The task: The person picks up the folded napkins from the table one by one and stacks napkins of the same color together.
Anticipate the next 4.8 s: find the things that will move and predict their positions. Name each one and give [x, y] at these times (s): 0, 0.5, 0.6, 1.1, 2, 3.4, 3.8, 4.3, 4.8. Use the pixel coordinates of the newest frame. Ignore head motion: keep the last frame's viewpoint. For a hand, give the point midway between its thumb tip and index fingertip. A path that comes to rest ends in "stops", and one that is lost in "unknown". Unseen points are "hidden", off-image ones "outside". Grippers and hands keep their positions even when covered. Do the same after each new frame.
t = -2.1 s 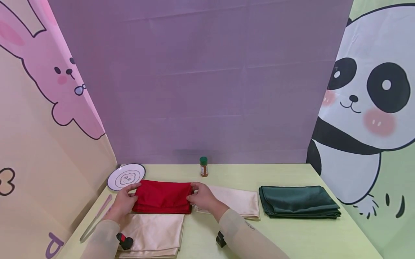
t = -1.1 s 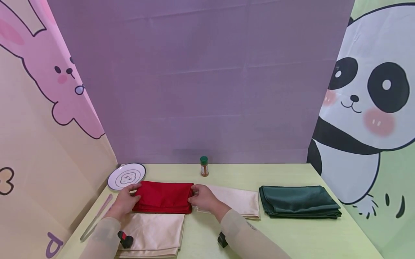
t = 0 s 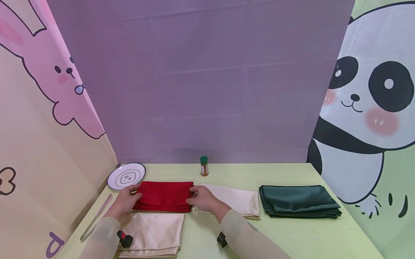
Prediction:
left hand: [152, 187] [152, 187] [152, 187] [151, 187] [146, 188] [144, 200] [143, 205] [140, 210] [140, 214]
right hand: [196, 193] [196, 192] [196, 192] [197, 192] [199, 192] [188, 206] [187, 212] [188, 215] [191, 216]

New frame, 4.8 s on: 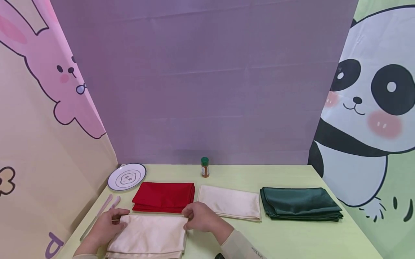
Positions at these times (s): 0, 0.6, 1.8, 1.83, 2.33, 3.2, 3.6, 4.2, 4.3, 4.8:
folded cream satin napkin: [148, 236] [149, 236] [152, 235] [152, 235] [155, 233] [158, 228] [159, 226] [161, 223] [161, 222] [162, 219]
left hand: [140, 215] [139, 218] [140, 213] [140, 213] [140, 212] [141, 212] [141, 210] [143, 208] stops
right hand: [192, 218] [193, 218] [195, 222] [195, 222] [198, 218] [198, 207] [198, 202] [200, 196] [200, 196] [202, 192]

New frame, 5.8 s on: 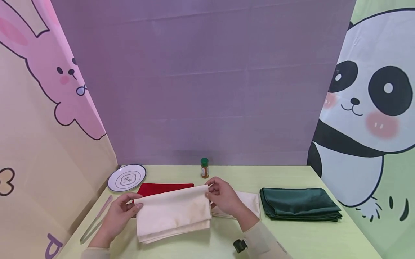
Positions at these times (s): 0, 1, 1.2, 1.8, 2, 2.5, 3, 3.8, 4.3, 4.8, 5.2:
folded cream satin napkin: [174, 213] [187, 205] [189, 203] [195, 200] [198, 197] [206, 194] [213, 192] [223, 193] [225, 196] [227, 198] [228, 199]
left hand: [153, 198] [164, 192] [166, 190] [171, 185] [174, 183] [182, 178] [190, 176] [200, 175] [203, 178] [205, 180] [206, 181]
right hand: [213, 188] [226, 182] [228, 180] [234, 177] [236, 177] [244, 175] [251, 172] [259, 174] [261, 180] [261, 185] [263, 186]

